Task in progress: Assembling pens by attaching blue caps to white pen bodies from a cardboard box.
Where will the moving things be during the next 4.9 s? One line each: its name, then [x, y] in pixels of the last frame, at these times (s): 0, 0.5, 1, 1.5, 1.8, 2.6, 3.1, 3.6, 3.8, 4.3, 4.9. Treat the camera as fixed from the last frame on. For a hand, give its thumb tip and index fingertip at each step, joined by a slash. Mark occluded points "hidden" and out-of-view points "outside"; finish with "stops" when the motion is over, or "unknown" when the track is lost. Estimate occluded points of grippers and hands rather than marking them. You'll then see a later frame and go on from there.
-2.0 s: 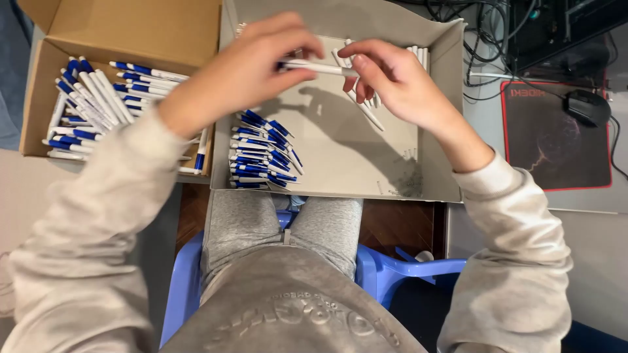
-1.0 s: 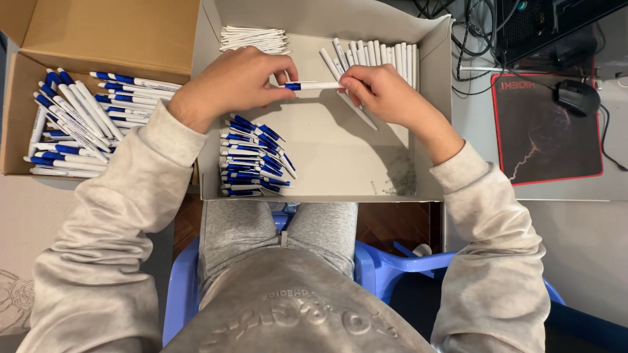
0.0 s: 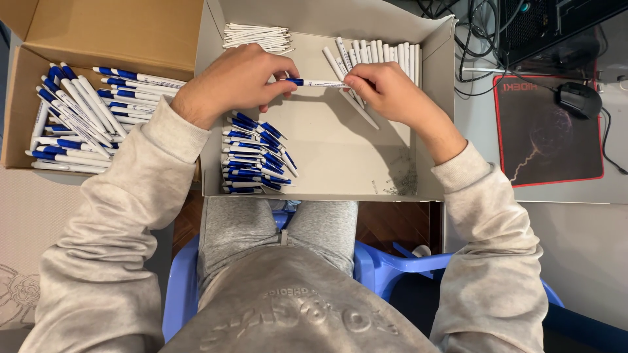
white pen barrel: [330, 84] [329, 84] [333, 85] [335, 85] [334, 87] [335, 87] [336, 88] [334, 89] [338, 90] [341, 92] [346, 89]
right hand: [348, 79]/[351, 94] [345, 81]/[346, 93] [344, 89]/[348, 88] [343, 93]/[348, 89] [343, 88]/[345, 92] [342, 91]/[344, 91] [339, 96]/[343, 93] [343, 89]/[338, 92] [339, 96]/[344, 95] [342, 101]/[342, 93] [348, 95]/[344, 95]

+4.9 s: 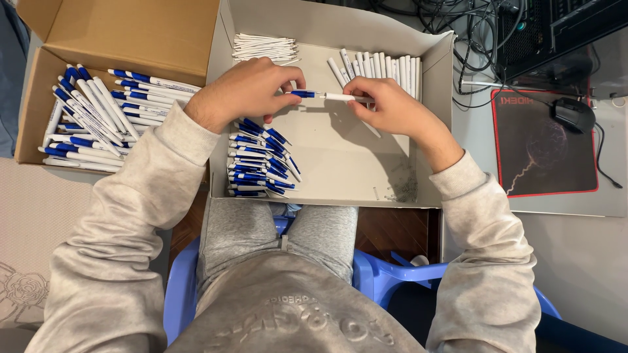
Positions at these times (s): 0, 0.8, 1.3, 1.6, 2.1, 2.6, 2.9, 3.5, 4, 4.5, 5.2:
white pen barrel: [350, 98] [352, 88] [351, 91] [350, 92] [338, 94] [341, 90] [345, 88] [362, 71] [369, 67] [357, 87] [368, 79]
blue pen cap with clicker: [302, 94] [296, 98] [263, 115] [252, 121] stops
thin white ink refill: hidden hidden hidden hidden hidden [307, 105] [307, 104] [301, 101] [284, 72] [311, 91] hidden
left hand: [299, 100]/[297, 98] [293, 107]/[292, 97] [242, 94]/[246, 105] [229, 98]/[234, 111] [317, 108]/[322, 97] [300, 103]/[306, 109] [292, 103]/[299, 109] [281, 103]/[289, 109] [264, 71]/[274, 77] [296, 88]/[299, 92] [244, 33]/[256, 38]
right hand: [352, 104]/[348, 103] [355, 95]/[353, 93] [353, 97]/[353, 95] [351, 98]/[349, 98] [345, 91]/[334, 86] [353, 86]/[341, 84] [355, 85]/[344, 82] [373, 77]/[364, 71] [378, 80]/[369, 70] [351, 92]/[346, 85] [368, 86]/[365, 82]

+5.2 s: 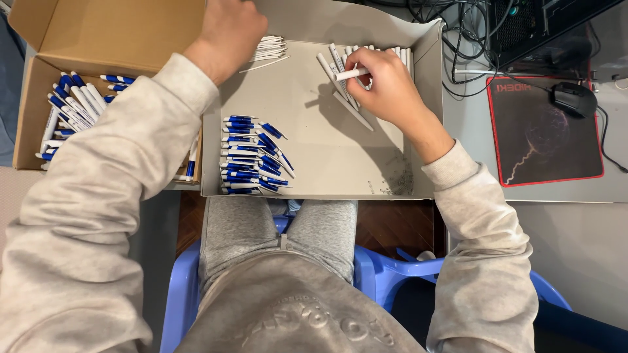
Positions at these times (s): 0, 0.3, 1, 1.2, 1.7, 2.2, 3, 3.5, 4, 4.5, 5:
white pen barrel: [355, 73] [356, 72] [389, 113] [395, 154] [391, 65] [387, 62] hidden hidden hidden hidden hidden
white pen barrel: [163, 87] [163, 87] [163, 87] [163, 87] [163, 87] [163, 87] [163, 87] [172, 89] [283, 45] [334, 72] [330, 77]
blue pen cap with clicker: hidden hidden hidden hidden hidden hidden hidden [132, 86] [231, 35] [299, 67] [297, 77]
left hand: [234, 35]/[246, 39] [231, 31]/[240, 41] [264, 77]/[255, 77] [261, 87]/[254, 90] [253, 80]/[248, 82] [157, 54]/[149, 58] [145, 88]/[146, 87] [139, 87]/[139, 81] [235, 39]/[228, 27] [301, 76]/[298, 64] [299, 85]/[297, 78]
right hand: [356, 80]/[353, 76] [356, 79]/[354, 77] [396, 120]/[399, 127] [409, 159]/[407, 164] [399, 69]/[393, 75] [389, 72]/[395, 60] [372, 72]/[380, 70] [375, 79]/[379, 81] [367, 32]/[359, 47] [352, 72]/[350, 91] [348, 79]/[346, 90]

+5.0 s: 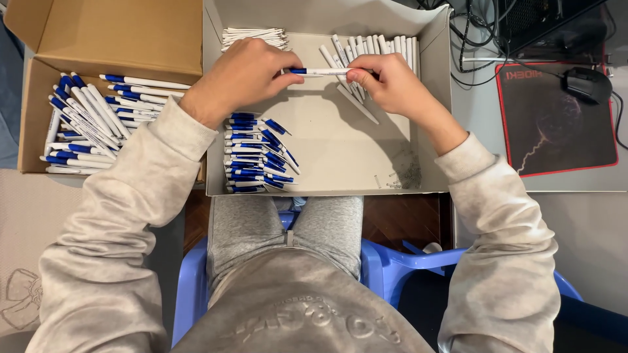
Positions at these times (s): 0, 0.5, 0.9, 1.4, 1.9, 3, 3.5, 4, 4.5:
white pen barrel: [332, 72] [329, 76] [334, 74] [330, 74] [336, 76] [339, 80] [338, 81] [346, 79] [348, 69]
left hand: [300, 80]/[298, 73] [294, 79]/[291, 70] [295, 80]/[289, 68] [295, 82]/[289, 71] [296, 83]/[290, 73] [296, 85]/[292, 79] [294, 86]/[290, 79] [293, 84]/[288, 73] [281, 83]/[294, 74]
right hand: [350, 73]/[349, 84] [349, 69]/[356, 96] [346, 78]/[353, 75] [346, 75]/[348, 87] [344, 82]/[350, 83] [342, 85]/[342, 84] [342, 83]/[337, 83] [348, 82]/[346, 83] [353, 76]/[352, 75]

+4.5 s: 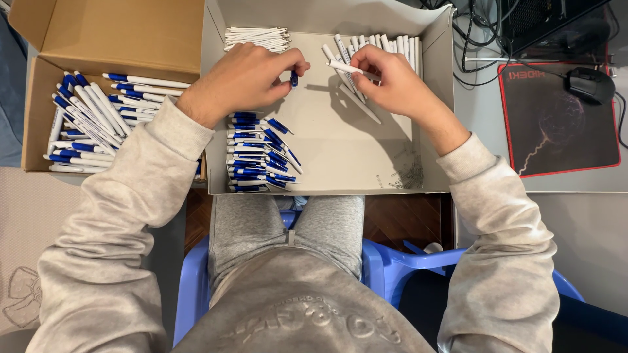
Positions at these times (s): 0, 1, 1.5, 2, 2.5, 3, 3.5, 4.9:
white pen barrel: [350, 69] [348, 75] [335, 87] [330, 94] [341, 74] [359, 51] [348, 101] [361, 84]
blue pen cap with clicker: [294, 77] [269, 116] [264, 113] stops
thin white ink refill: hidden hidden hidden [306, 112] [307, 106] [307, 103] [315, 104] hidden
left hand: [284, 83]/[296, 73] [250, 106]/[261, 113] [312, 107]/[316, 88] [307, 114]/[314, 104] [307, 109]/[309, 105] [306, 104]/[308, 101] [315, 109]/[315, 107] [232, 16]/[244, 24]
right hand: [355, 75]/[354, 75] [353, 81]/[353, 81] [343, 89]/[337, 84] [340, 91]/[333, 84] [353, 69]/[346, 68] [369, 54]/[363, 50] [336, 94]/[337, 88] [354, 73]/[357, 77]

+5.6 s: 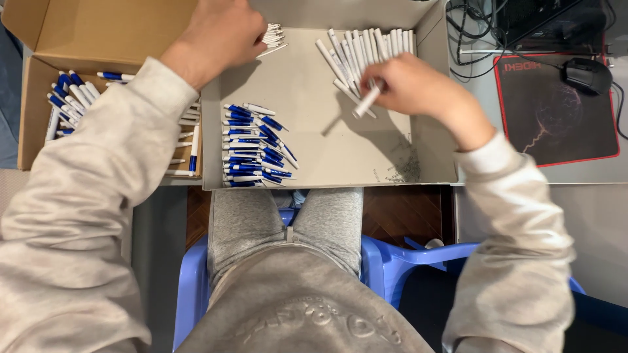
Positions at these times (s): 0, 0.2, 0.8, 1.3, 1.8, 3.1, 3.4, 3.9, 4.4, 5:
white pen barrel: [368, 100] [387, 140] [393, 43] [389, 44] [386, 47] hidden hidden hidden hidden hidden
pair of white and blue pens: hidden hidden hidden hidden hidden [159, 13] [319, 34] [321, 43] [315, 55] [316, 56]
left hand: [259, 43]/[245, 40] [255, 57]/[237, 63] [162, 41]/[162, 44] [129, 100]/[129, 99] [144, 110]/[146, 103] [148, 28]/[149, 7] [299, 41]/[306, 38] [303, 68]/[302, 46] [286, 61]/[299, 67] [280, 62]/[304, 64]
right hand: [375, 97]/[367, 99] [401, 136]/[393, 136] [406, 59]/[413, 67] [395, 53]/[411, 63] [374, 63]/[402, 68] [363, 49]/[364, 38] [337, 39]/[336, 32] [356, 41]/[347, 46] [351, 49]/[349, 67] [352, 48]/[355, 73]

